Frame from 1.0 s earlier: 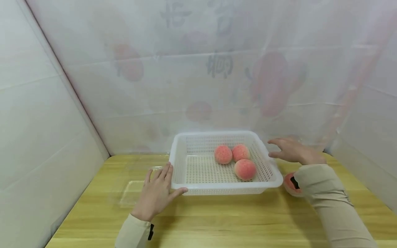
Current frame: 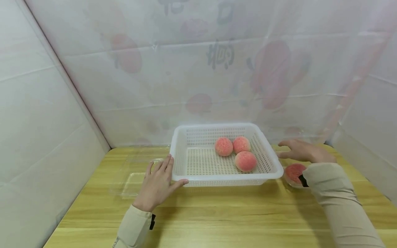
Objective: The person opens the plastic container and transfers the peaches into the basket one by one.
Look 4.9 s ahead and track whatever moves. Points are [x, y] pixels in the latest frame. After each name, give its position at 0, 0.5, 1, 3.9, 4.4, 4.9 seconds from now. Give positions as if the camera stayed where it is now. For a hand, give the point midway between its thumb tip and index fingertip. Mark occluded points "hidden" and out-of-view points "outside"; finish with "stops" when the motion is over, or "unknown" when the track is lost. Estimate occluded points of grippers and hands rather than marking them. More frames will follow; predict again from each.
pink peach: [295, 175] [295, 175] [295, 175] [300, 170] [302, 164] [301, 160]
right hand: [287, 151] [293, 160] [294, 165] [301, 168] [303, 164] [301, 159]

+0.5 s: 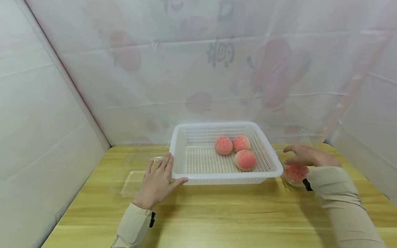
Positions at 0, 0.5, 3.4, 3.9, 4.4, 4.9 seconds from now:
pink peach: [296, 174] [296, 174] [299, 169] [302, 163] [300, 158] [299, 153]
right hand: [293, 159] [294, 164] [301, 167] [303, 163] [301, 158] [299, 152]

